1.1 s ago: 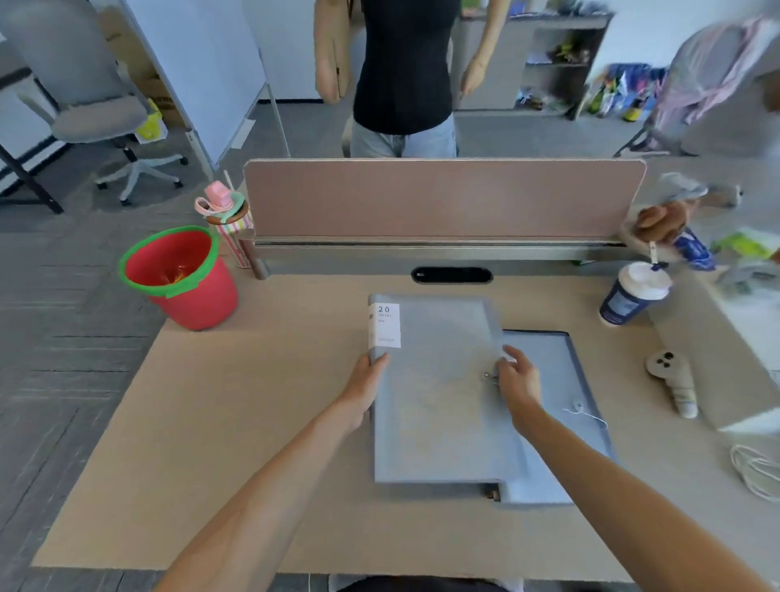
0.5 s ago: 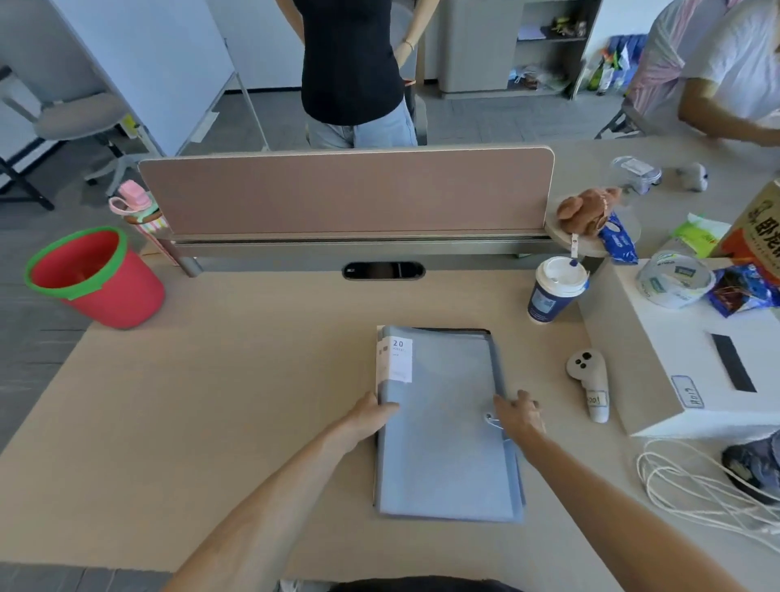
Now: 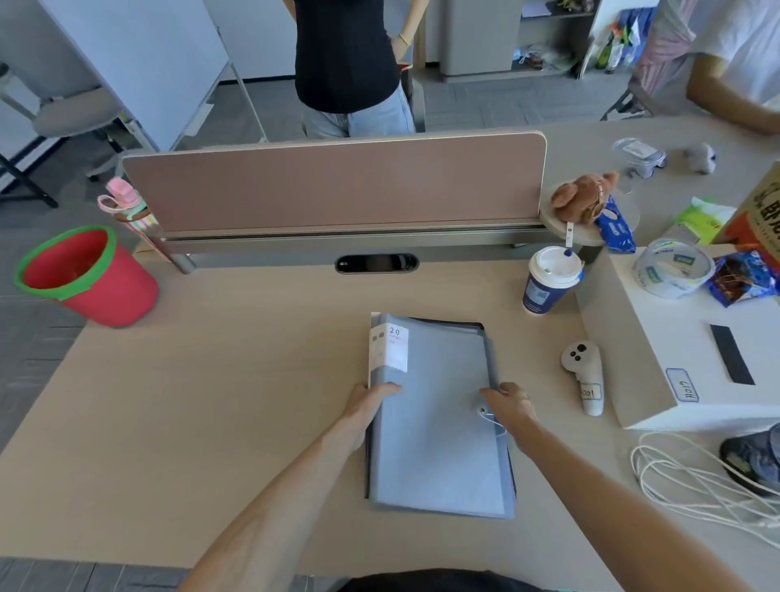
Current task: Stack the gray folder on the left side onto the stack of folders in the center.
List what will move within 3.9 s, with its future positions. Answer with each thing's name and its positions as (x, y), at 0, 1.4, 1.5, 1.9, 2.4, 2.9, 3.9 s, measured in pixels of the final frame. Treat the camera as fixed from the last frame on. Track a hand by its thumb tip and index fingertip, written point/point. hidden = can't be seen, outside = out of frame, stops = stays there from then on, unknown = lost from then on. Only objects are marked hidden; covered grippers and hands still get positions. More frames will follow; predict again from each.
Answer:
gray folder with white label: (438, 415) (306, 321) (307, 327) (320, 338) (352, 330) (443, 350) (474, 348)
stack of gray and black folders: (495, 403) (378, 256) (377, 250) (390, 271) (413, 248) hidden hidden
left hand: (405, 390)/(392, 393) (265, 315)/(250, 277) (264, 318)/(252, 276) (276, 368)/(268, 311) (304, 348)/(290, 316) (406, 343)/(385, 335) (444, 341)/(419, 330)
right hand: (484, 395)/(492, 398) (356, 300)/(378, 297) (357, 299)/(379, 298) (364, 353)/(383, 337) (398, 354)/(413, 344) (483, 365)/(506, 351) (513, 349)/(529, 348)

